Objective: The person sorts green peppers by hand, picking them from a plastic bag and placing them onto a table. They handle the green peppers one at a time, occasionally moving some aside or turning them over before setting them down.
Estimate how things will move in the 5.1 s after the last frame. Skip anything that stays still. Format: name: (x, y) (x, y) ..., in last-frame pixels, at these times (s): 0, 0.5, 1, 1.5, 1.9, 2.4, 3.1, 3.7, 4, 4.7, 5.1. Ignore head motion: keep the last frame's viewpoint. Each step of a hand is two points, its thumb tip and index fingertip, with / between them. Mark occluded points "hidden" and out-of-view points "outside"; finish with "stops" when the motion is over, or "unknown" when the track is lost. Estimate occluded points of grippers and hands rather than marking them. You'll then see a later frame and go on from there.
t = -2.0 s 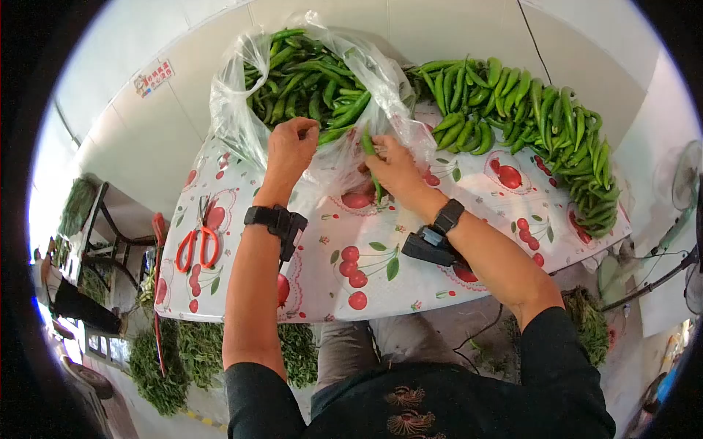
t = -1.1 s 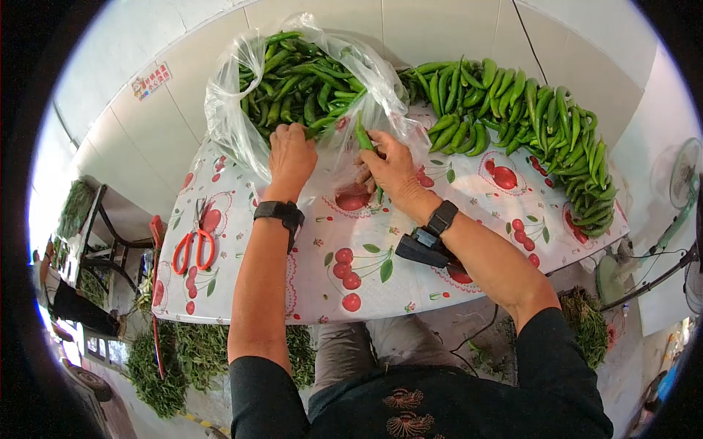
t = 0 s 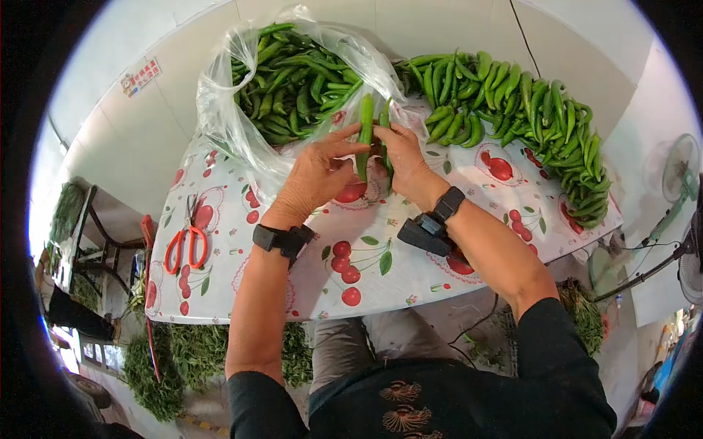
slender green pepper: (386, 137) (374, 148) (370, 122) (481, 109) (474, 118) (478, 128) stops
long green pepper: (365, 136) (355, 143) (352, 127) (464, 123) (458, 128) stops
left hand: (347, 167)/(367, 149) (355, 157)/(346, 122) (352, 148)/(342, 111) (364, 154)/(368, 136) (366, 158)/(369, 147) (367, 159)/(369, 149) (370, 161)/(373, 152) (361, 156)/(363, 148) (307, 131)/(310, 126) (309, 181)/(303, 158) (304, 187)/(301, 164)
right hand: (375, 129)/(367, 129) (358, 125)/(349, 133) (355, 125)/(351, 138) (467, 98)/(480, 98) (461, 115)/(467, 110) (482, 99)/(481, 102) (461, 101)/(474, 99) (470, 108)/(466, 100) (464, 95)/(465, 93) (329, 155)/(307, 130) (351, 165)/(342, 160)

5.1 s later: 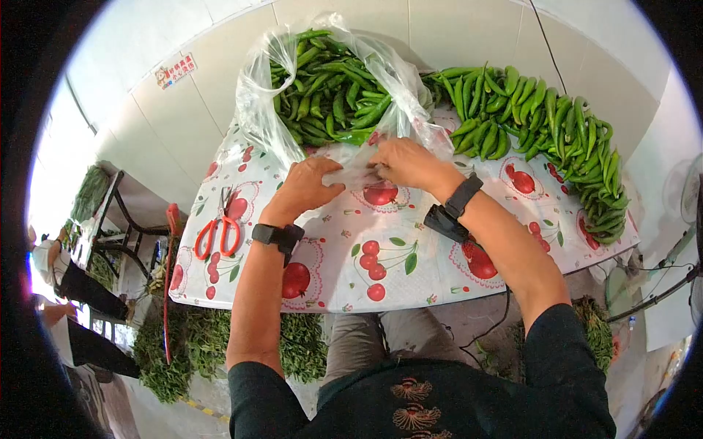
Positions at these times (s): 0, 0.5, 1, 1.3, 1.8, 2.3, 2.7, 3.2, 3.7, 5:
thick green pepper: (354, 136) (354, 136) (348, 136) (347, 137) (357, 127) (373, 136) (389, 167) (404, 169) (416, 176) (407, 179)
light green pepper: hidden hidden hidden hidden hidden (359, 139) (376, 168) (393, 156) (393, 160) (388, 171)
dark green pepper: hidden hidden hidden hidden hidden (349, 128) (374, 151) (378, 135) (386, 177) (383, 189)
left hand: (338, 187)/(337, 166) (351, 197)/(341, 168) (368, 174)/(369, 158) (354, 163)/(354, 157) (340, 153)/(341, 147) (362, 164)/(331, 123) (371, 185)/(356, 168) (377, 161)/(367, 145) (390, 189)/(378, 176) (394, 183)/(386, 184)
right hand: (383, 170)/(375, 165) (367, 146)/(365, 135) (366, 140)/(363, 128) (367, 145)/(367, 130) (360, 142)/(353, 129) (360, 100)/(351, 93) (374, 133)/(369, 139) (398, 135)/(396, 127) (409, 159)/(409, 148) (418, 173)/(402, 164)

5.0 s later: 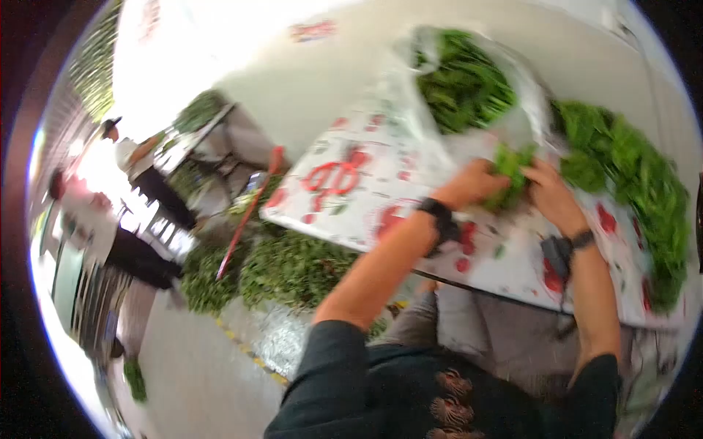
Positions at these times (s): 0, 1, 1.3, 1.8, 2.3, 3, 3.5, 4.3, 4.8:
thick green pepper: (516, 181) (534, 158) (517, 170) (496, 169) (497, 171) (593, 175) (595, 180) (595, 182) hidden
light green pepper: (502, 170) (502, 165) (494, 156) (483, 151) (495, 157) (496, 167) (484, 163) (495, 168) (500, 166)
dark green pepper: (493, 184) (477, 157) (467, 160) (460, 171) (470, 174) (473, 173) (463, 178) (474, 167) (479, 166)
left hand: (504, 181)/(497, 182) (493, 159)/(497, 162) (482, 150)/(489, 154) (477, 154)/(483, 152) (490, 160)/(490, 155) (494, 160)/(491, 163) (472, 149)/(480, 157) (483, 152)/(492, 160) (489, 156)/(494, 157)
right hand: (527, 179)/(515, 167) (534, 149)/(537, 149) (516, 172)/(522, 153) (504, 186)/(496, 175) (498, 183)/(509, 168) (594, 170)/(599, 168) (597, 176)/(603, 176) (597, 178)/(602, 173) (571, 150)/(574, 147)

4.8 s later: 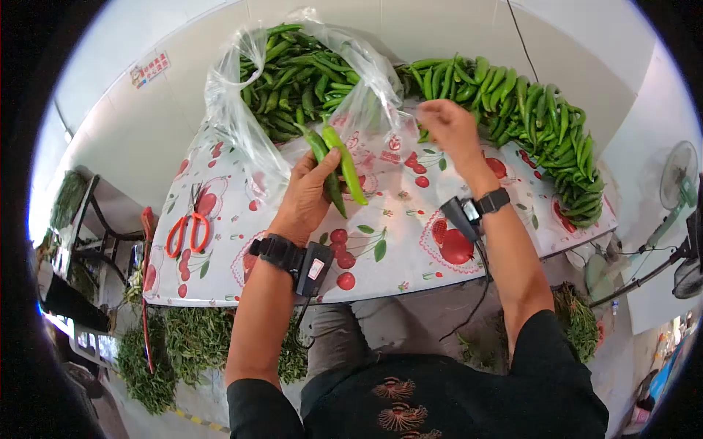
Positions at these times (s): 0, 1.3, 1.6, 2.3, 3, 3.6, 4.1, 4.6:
light green pepper: (345, 162) (464, 135) (463, 135) (462, 127) stops
dark green pepper: (325, 167) (332, 173) (337, 171) (335, 157) (473, 126) (448, 120) (459, 125) (470, 129)
left hand: (333, 152)/(340, 150) (332, 152)/(348, 153) (333, 151)/(348, 155) (326, 147)/(333, 142) (328, 150)/(344, 151) (333, 150)/(346, 151) (297, 134)/(311, 134) (229, 95)/(234, 97)
right hand: (430, 111)/(433, 107) (463, 118)/(470, 114) (459, 118)/(464, 117) (344, 193)/(362, 179) (460, 114)/(467, 115) (437, 118)/(440, 111) (377, 112)/(376, 102) (331, 189)/(326, 176)

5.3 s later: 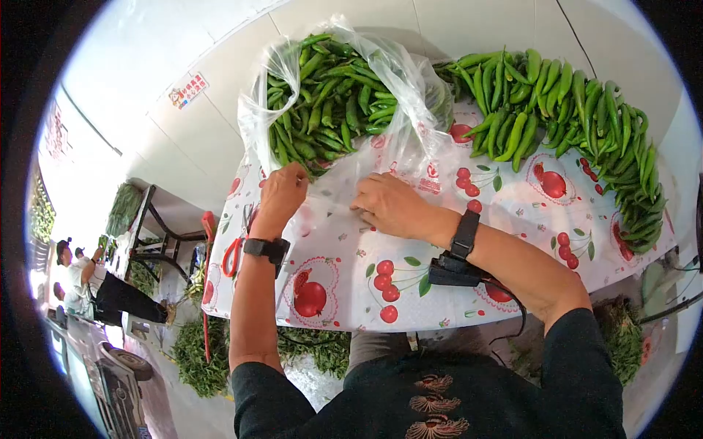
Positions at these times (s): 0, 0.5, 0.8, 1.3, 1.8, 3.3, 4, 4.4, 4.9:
clear plastic bag of green peppers: (341, 110) (337, 110) (335, 110) (331, 112) (328, 112) (318, 115) (314, 119) (309, 120) (310, 124)
left hand: (302, 178)/(299, 175) (283, 169)/(271, 163) (288, 159)/(287, 151) (290, 161)/(297, 149) (290, 157)/(299, 149) (309, 165)/(314, 155) (313, 159)/(316, 157) (311, 159)/(316, 157) (308, 156)/(308, 132)
right hand: (364, 219)/(360, 214) (361, 218)/(351, 207) (359, 212)/(345, 201) (370, 204)/(366, 200) (365, 218)/(362, 206) (360, 228)/(372, 222) (360, 228)/(367, 222) (359, 230)/(369, 223) (361, 229)/(376, 221)

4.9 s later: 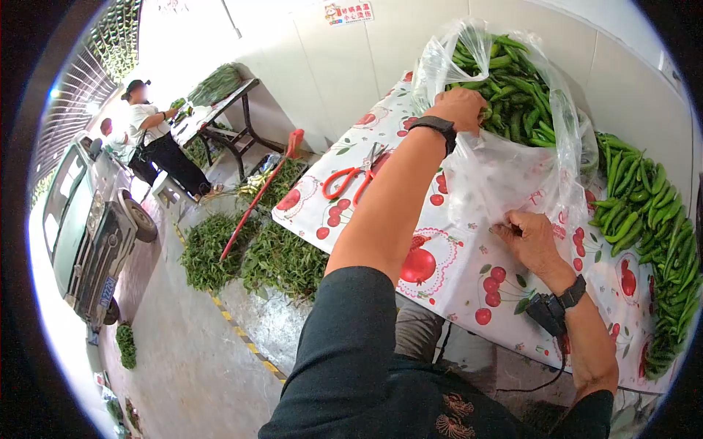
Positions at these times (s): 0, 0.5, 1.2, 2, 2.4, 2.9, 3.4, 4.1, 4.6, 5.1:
long green pepper: hidden hidden (539, 178) (533, 181) (530, 181) (542, 183) (544, 174) (524, 162) (529, 165) (572, 166)
left hand: (474, 138)/(482, 118) (511, 149)/(515, 139) (531, 206)/(534, 177) (514, 197)/(512, 190) (508, 193)/(510, 192) (530, 195)/(533, 181) (543, 184)/(539, 172) (532, 160)/(523, 149) (518, 144)/(515, 140) (507, 208)/(506, 185)
right hand: (497, 230)/(512, 231) (506, 235)/(492, 219) (510, 240)/(506, 232) (506, 237)/(510, 234) (500, 235)/(501, 229) (499, 235)/(500, 226) (522, 206)/(530, 194) (518, 208)/(524, 196) (526, 205)/(531, 193) (555, 190)/(553, 186)

